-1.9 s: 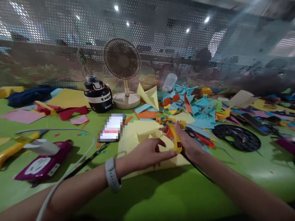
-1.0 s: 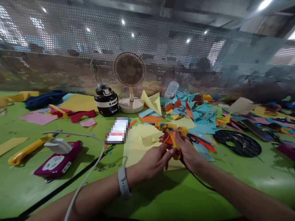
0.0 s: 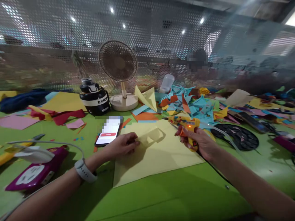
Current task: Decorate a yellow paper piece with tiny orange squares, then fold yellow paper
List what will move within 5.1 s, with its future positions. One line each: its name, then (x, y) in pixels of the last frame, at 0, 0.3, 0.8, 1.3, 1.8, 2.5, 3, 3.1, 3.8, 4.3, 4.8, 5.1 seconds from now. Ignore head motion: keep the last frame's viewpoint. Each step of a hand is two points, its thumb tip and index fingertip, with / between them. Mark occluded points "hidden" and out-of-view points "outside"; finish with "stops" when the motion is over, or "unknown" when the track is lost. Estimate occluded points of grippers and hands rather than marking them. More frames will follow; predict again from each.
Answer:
yellow hot glue gun: (188, 127) (168, 126) (163, 130) (161, 140) (159, 145) (159, 145) (160, 145) (160, 145) (159, 146) (160, 146) (160, 147) (163, 144)
small yellow paper cutout: (150, 137) (150, 140) (143, 141) (143, 141) (142, 147) (141, 148) (141, 147) (141, 147) (145, 139) (146, 138) (146, 138) (143, 144)
left hand: (142, 144)/(137, 146) (142, 143)/(139, 142) (137, 131)/(137, 127) (132, 143)/(137, 144) (133, 143)/(134, 147) (133, 144)/(135, 147) (132, 144)/(135, 148) (132, 144)/(135, 148) (133, 145)/(135, 148) (132, 146)/(135, 149) (132, 145)/(135, 148) (133, 143)/(135, 146)
right hand: (182, 129)/(180, 132) (166, 132)/(165, 136) (158, 139)/(158, 142) (155, 148)/(156, 147) (151, 150)/(159, 158) (150, 151)/(154, 153) (150, 151)/(153, 151) (150, 151)/(153, 151) (150, 152)/(154, 153) (150, 152)/(155, 152) (150, 152)/(154, 152) (153, 152)/(157, 154)

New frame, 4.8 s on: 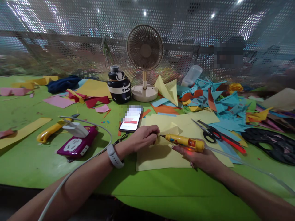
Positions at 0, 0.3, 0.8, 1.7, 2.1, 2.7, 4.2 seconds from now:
yellow hot glue gun: (187, 143) (192, 140) (238, 129) (265, 144) (263, 141) (268, 140) (268, 140)
small yellow paper cutout: (169, 131) (166, 137) (172, 135) (172, 135) (170, 135) (171, 139) (171, 136)
left hand: (155, 136)/(157, 140) (155, 135)/(158, 137) (157, 135)/(157, 138) (158, 134)/(158, 138) (157, 134)/(157, 139) (155, 138)/(157, 144) (155, 127)/(159, 127)
right hand: (174, 146)/(175, 147) (177, 146)/(180, 149) (228, 133)/(238, 133) (266, 149)/(267, 144) (272, 147)/(271, 144) (217, 126)/(213, 127) (170, 98)/(175, 100)

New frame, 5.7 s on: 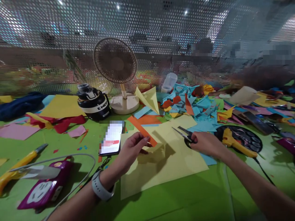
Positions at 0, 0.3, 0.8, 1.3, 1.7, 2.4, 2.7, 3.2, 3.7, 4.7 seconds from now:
black-handled scissors: (186, 136) (188, 138) (166, 151) (165, 156) stops
right hand: (192, 144)/(194, 143) (188, 144)/(191, 142) (164, 157)/(169, 161) (162, 165)/(168, 165) (162, 165)/(169, 165) (162, 167)/(170, 165) stops

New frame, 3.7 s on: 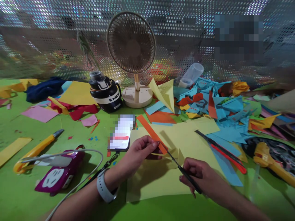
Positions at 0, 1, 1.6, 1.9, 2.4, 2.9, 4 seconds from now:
orange paper strip: (153, 134) (156, 140) (157, 140) (158, 142) (160, 146) (162, 150) (165, 153)
left hand: (160, 142)/(155, 146) (163, 149)/(160, 154) (157, 140)/(157, 146) (160, 142)/(160, 149) (162, 145)/(163, 151) (164, 149)/(166, 156) (159, 144)/(161, 152)

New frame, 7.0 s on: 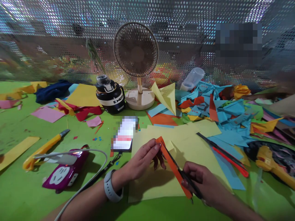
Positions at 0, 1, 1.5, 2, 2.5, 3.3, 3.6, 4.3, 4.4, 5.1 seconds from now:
black-handled scissors: (182, 173) (181, 172) (181, 172) (181, 171) (188, 156) (189, 153) (190, 149) (190, 155) (189, 158) (185, 167)
orange paper strip: (174, 167) (177, 174) (177, 173) (178, 174) (164, 137) (158, 136) (162, 139) (163, 178) (161, 177) (158, 196)
thin orange paper strip: hidden hidden hidden hidden (158, 145) (167, 134) stops
left hand: (161, 146)/(161, 156) (164, 149)/(163, 160) (165, 149)/(164, 159) (164, 149)/(163, 159) (148, 129)/(150, 135) (160, 142)/(162, 143) (161, 147)/(164, 147) (164, 183)/(157, 180) (163, 182)/(156, 180) (174, 187)/(176, 186)
right hand: (175, 186)/(188, 182) (175, 185)/(186, 180) (175, 180)/(186, 180) (175, 182)/(185, 180) (185, 160)/(189, 168) (186, 156)/(189, 165) (188, 152)/(188, 160) (186, 169)/(188, 154) (185, 170)/(184, 149) (183, 188)/(175, 154)

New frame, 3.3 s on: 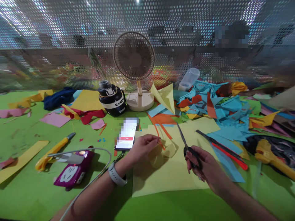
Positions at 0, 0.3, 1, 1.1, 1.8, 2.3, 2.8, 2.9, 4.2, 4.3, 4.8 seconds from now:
black-handled scissors: (187, 148) (189, 145) (188, 150) (188, 152) (184, 161) (182, 158) (183, 156) (182, 160) (184, 157) (182, 160) (194, 152)
orange paper strip: (158, 134) (161, 136) (164, 171) (162, 171) (160, 188) (165, 203) (169, 164) (167, 161) (145, 185) (144, 187) (166, 159)
left hand: (160, 140)/(162, 141) (160, 143)/(163, 143) (164, 176)/(158, 174) (163, 175)/(157, 174) (174, 179)/(176, 179) (177, 185)/(174, 190) (166, 147)/(165, 151) (164, 143)/(163, 147) (165, 178)/(165, 179) (166, 182)/(167, 183) (164, 152)/(172, 157)
right hand: (185, 151)/(188, 160) (186, 147)/(188, 155) (184, 162)/(187, 150) (184, 164)/(183, 145) (183, 181)/(175, 150) (178, 173)/(173, 148) (181, 169)/(177, 159) (180, 174)/(175, 165) (180, 173)/(177, 156) (180, 180)/(175, 160) (184, 165)/(185, 152)

